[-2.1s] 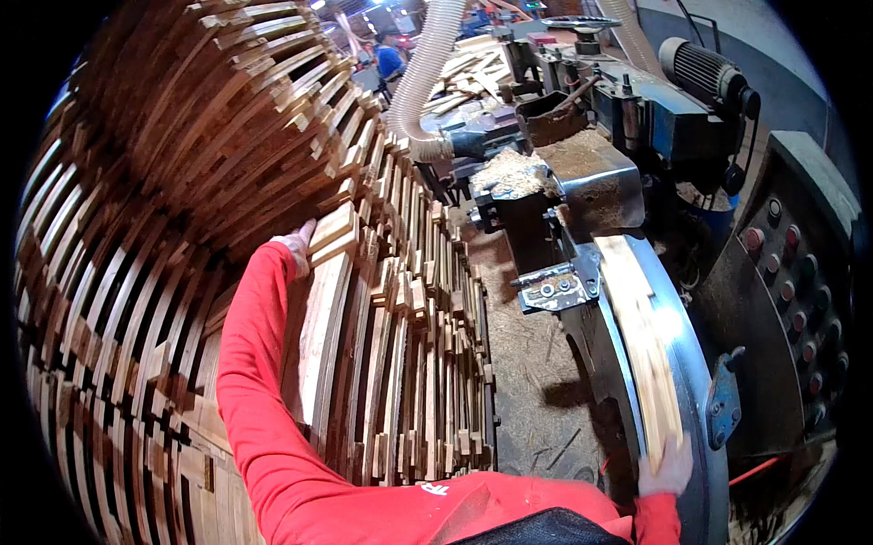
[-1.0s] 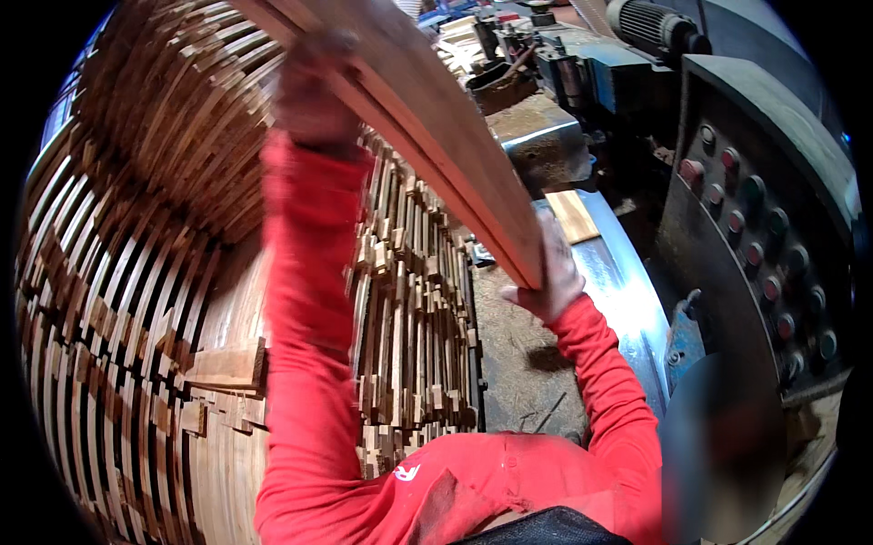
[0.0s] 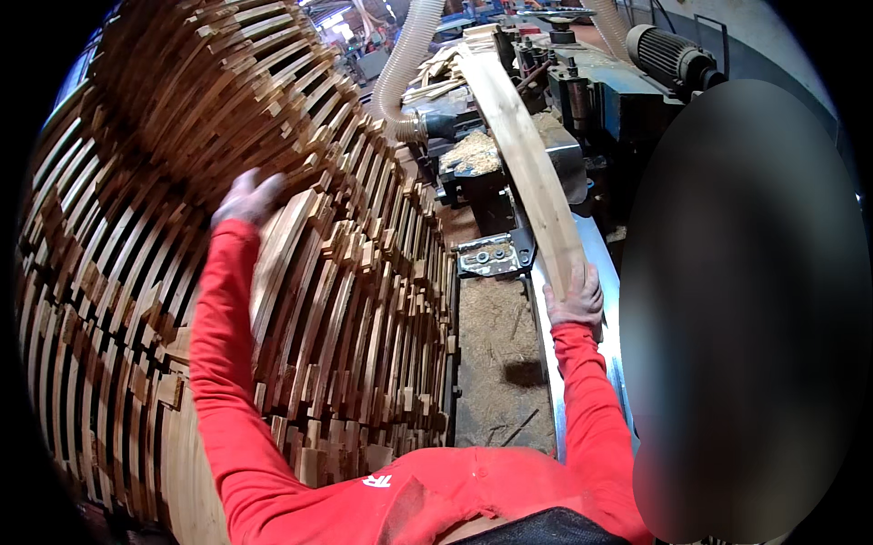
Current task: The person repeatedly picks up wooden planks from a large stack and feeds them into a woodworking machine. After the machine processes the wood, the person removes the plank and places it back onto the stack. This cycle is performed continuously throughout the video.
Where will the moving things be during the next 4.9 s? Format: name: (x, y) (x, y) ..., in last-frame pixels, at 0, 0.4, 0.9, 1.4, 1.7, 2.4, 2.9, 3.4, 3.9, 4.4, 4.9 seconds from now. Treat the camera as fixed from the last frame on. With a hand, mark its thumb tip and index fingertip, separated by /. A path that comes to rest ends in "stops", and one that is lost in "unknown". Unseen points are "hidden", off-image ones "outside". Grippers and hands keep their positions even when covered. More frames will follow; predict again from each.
pair of wooden planks: (532, 170) (589, 379) (565, 267) hidden hidden hidden hidden hidden hidden hidden hidden
pair of wooden planks: hidden (216, 284) (217, 288) (266, 297) (539, 284) (551, 210) (590, 379) (567, 261) (561, 228) hidden hidden
pair of wooden planks: hidden (260, 272) (260, 272) (260, 272) (260, 272) (260, 272) (270, 260) (288, 249) (585, 395) (564, 206) (576, 353)
pair of wooden planks: hidden hidden hidden hidden hidden hidden hidden hidden (231, 487) (231, 487) (229, 513)
left hand: (277, 178)/(251, 171) (200, 334)/(183, 332) (204, 354)/(193, 355) (258, 318)/(241, 270) (528, 317)/(542, 299) (300, 259)/(275, 237) (269, 284)/(262, 266) (300, 135)/(273, 84) (587, 399)/(575, 401) (412, 388)/(397, 361) (251, 512)/(217, 480)
right hand: (551, 290)/(579, 261) (583, 492)/(611, 473) (563, 322)/(572, 299) (445, 368)/(448, 319) (554, 422)/(583, 382) (560, 307)/(580, 274) (583, 481)/(607, 462) (575, 300)/(589, 278) (591, 482)/(622, 463) (566, 304)/(594, 279) (576, 449)/(599, 423)

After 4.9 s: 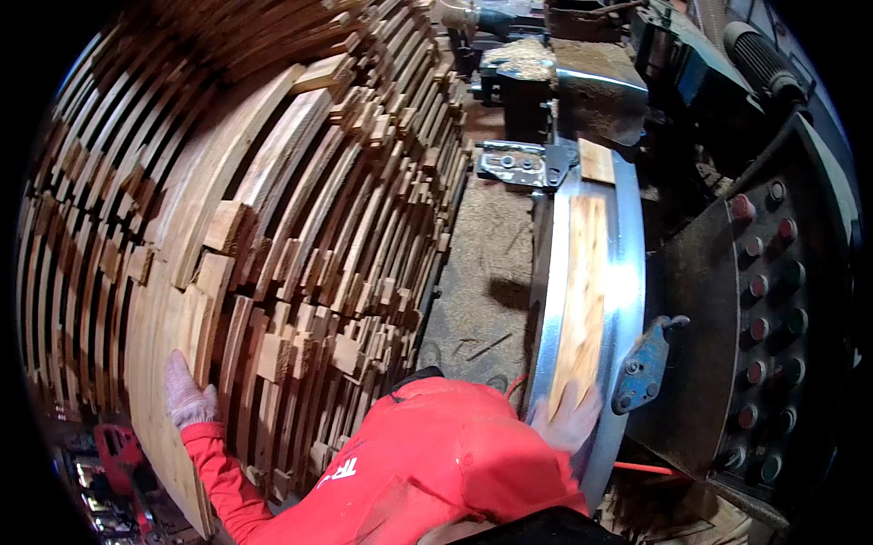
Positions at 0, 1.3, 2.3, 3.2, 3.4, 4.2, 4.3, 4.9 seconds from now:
pair of wooden planks: (180, 388) (581, 356) (585, 317) (600, 198) hidden hidden hidden hidden
pair of wooden planks: (157, 381) (157, 381) (169, 388) (432, 109) (582, 248) (614, 146) (593, 169) (604, 216)
pair of wooden planks: (225, 161) (225, 161) (225, 161) (225, 161) (225, 161) (225, 161) (210, 143) (232, 56)
left hand: (203, 387)/(173, 350) (587, 314)/(570, 305) (178, 388)/(165, 397) (445, 168)/(433, 127) (578, 254)/(572, 240) (241, 144)/(209, 130) (239, 157)/(214, 141) (211, 132)/(201, 98)
right hand: (547, 399)/(579, 382) (554, 455)/(576, 447) (539, 426)/(561, 415) (508, 273)/(560, 226) (546, 402)/(590, 385) (577, 244)/(615, 227) (563, 286)/(604, 266) (577, 296)/(595, 277)

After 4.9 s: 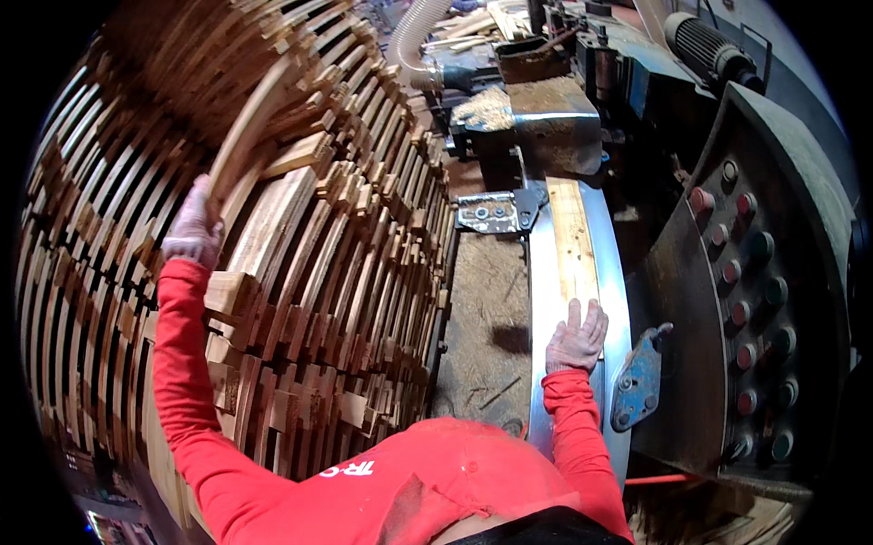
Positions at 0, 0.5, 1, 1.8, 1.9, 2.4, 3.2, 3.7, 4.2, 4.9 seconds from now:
pair of wooden planks: (574, 248) (581, 215) hidden hidden hidden hidden hidden hidden hidden hidden
pair of wooden planks: (235, 150) (535, 159) (590, 231) (577, 324) (573, 272) (559, 228) hidden hidden hidden hidden
pair of wooden planks: hidden (169, 417) (169, 417) (171, 439) (164, 439) (306, 183) (581, 164) (580, 365) (578, 236) hidden
pair of wooden planks: hidden (211, 238) (211, 238) (211, 238) (211, 238) (211, 238) (211, 238) (235, 213) (208, 128) (573, 376)
left hand: (221, 211)/(209, 180) (548, 214)/(531, 184) (525, 323)/(522, 305) (170, 441)/(168, 459) (153, 450)/(146, 470) (311, 224)/(317, 170) (365, 180)/(346, 155) (245, 215)/(239, 208) (221, 123)/(217, 88) (556, 311)/(554, 321)
right hand: (567, 327)/(580, 307) (516, 319)/(556, 275) (568, 353)/(608, 339) (557, 419)/(581, 398) (565, 365)/(587, 342) (487, 300)/(526, 244) (576, 275)/(607, 254) (551, 438)/(590, 419) (566, 273)/(576, 257) (569, 404)/(608, 390)

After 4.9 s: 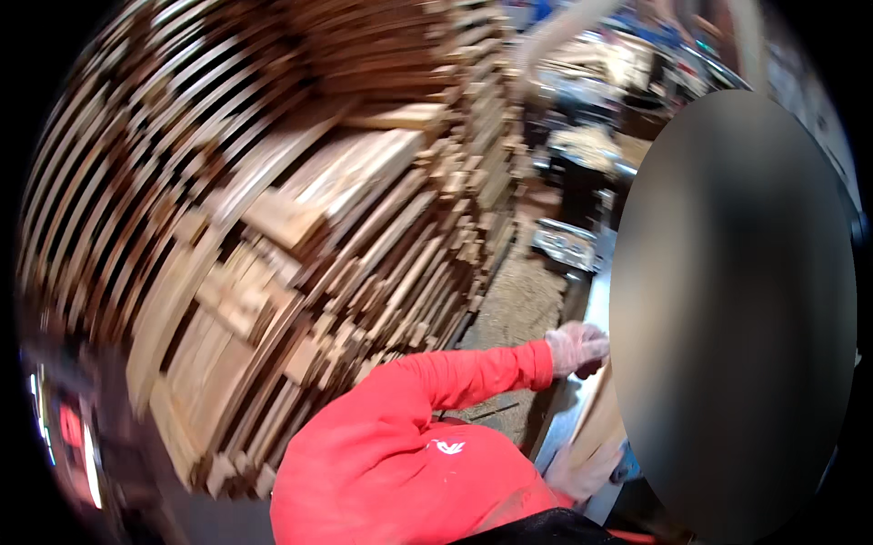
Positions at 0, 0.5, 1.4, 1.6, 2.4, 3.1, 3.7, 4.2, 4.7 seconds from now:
pair of wooden planks: (600, 416) (637, 247) (640, 301) (649, 294) hidden hidden hidden hidden hidden
pair of wooden planks: (164, 313) (172, 310) (276, 190) (565, 171) (646, 233) (627, 326) (646, 275) hidden hidden
pair of wooden planks: hidden hidden (161, 310) (161, 310) (161, 310) (130, 274) (612, 256) (661, 275) (617, 315)
left hand: (602, 352)/(595, 361) (173, 293)/(181, 292) (241, 216)/(237, 186) (571, 270)/(580, 258) (188, 246)/(202, 248) (93, 279)/(98, 307) (616, 277)/(611, 274) (490, 299)/(500, 288) (156, 299)/(172, 307)
right hand: (576, 441)/(615, 439) (604, 350)/(632, 336) (600, 325)/(627, 308) (559, 345)/(612, 321) (618, 325)/(658, 323) (598, 397)/(621, 389) (568, 400)/(617, 385) (598, 392)/(634, 394) (588, 395)/(612, 381)

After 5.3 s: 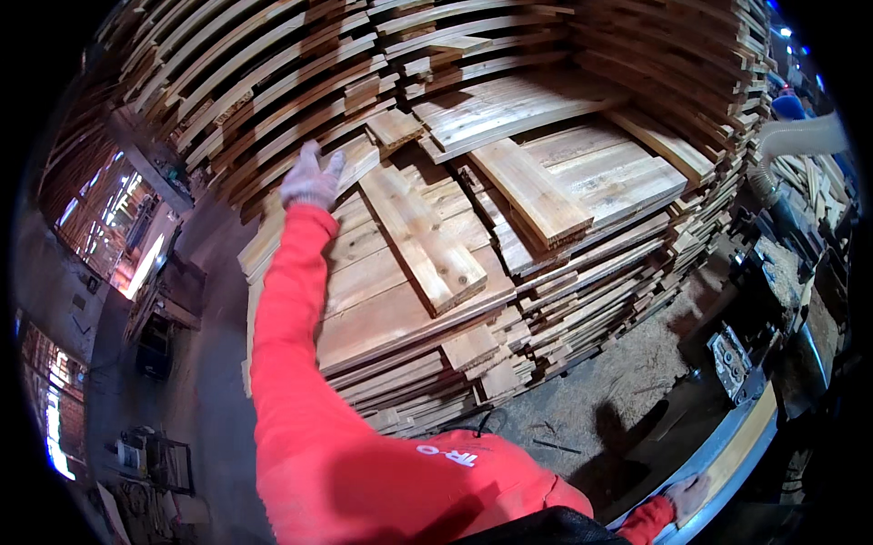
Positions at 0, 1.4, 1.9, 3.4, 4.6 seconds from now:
pair of wooden planks: (303, 207) (654, 531) (769, 411) hidden hidden
pair of wooden planks: (420, 234) (420, 234) (420, 234) (493, 328) (793, 411)
left hand: (335, 163)/(313, 151) (642, 522)/(636, 516) (400, 158)/(366, 144) (469, 225)/(392, 199) (460, 201)/(460, 182)
right hand: (694, 476)/(707, 470) outside (692, 459)/(726, 465) (584, 446)/(596, 392) (722, 445)/(754, 449)

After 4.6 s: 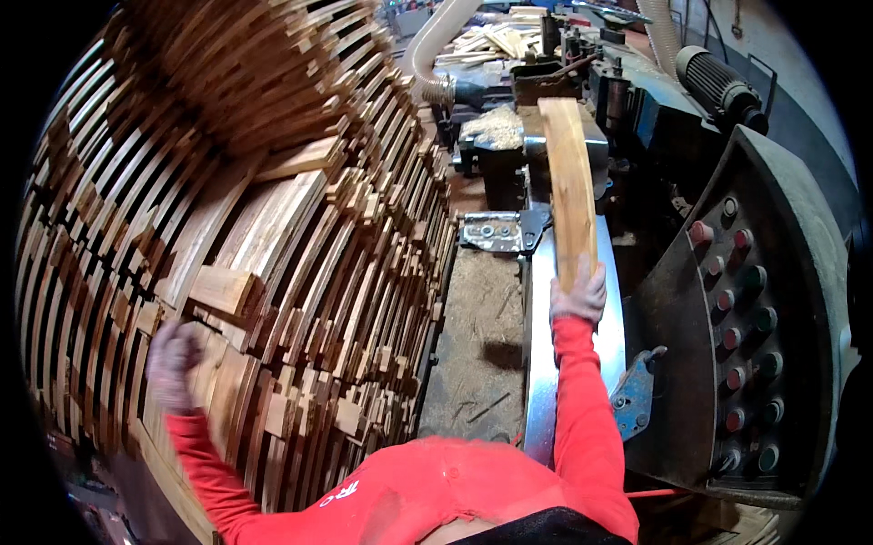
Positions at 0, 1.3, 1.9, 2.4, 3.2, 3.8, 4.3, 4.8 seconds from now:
pair of wooden planks: (573, 198) (527, 242) hidden hidden hidden hidden hidden hidden
pair of wooden planks: (170, 484) (308, 252) (596, 277) (549, 269) (564, 253) (558, 207) hidden hidden
pair of wooden planks: (235, 422) (235, 422) (235, 422) (228, 452) (184, 391) (577, 387) (549, 212) (573, 313)
left hand: (180, 341)/(180, 328) (322, 280)/(349, 256) (503, 385)/(506, 376) (205, 484)/(224, 475) (208, 424)/(191, 407) (561, 392)/(550, 400) (205, 438)/(205, 432) (183, 458)/(198, 462)
right hand: (557, 284)/(587, 255) (423, 390)/(434, 311) (560, 397)/(596, 377) (548, 385)/(581, 356) (556, 283)/(573, 264) (541, 487)/(585, 471) (543, 305)/(574, 277) (555, 407)/(582, 387)

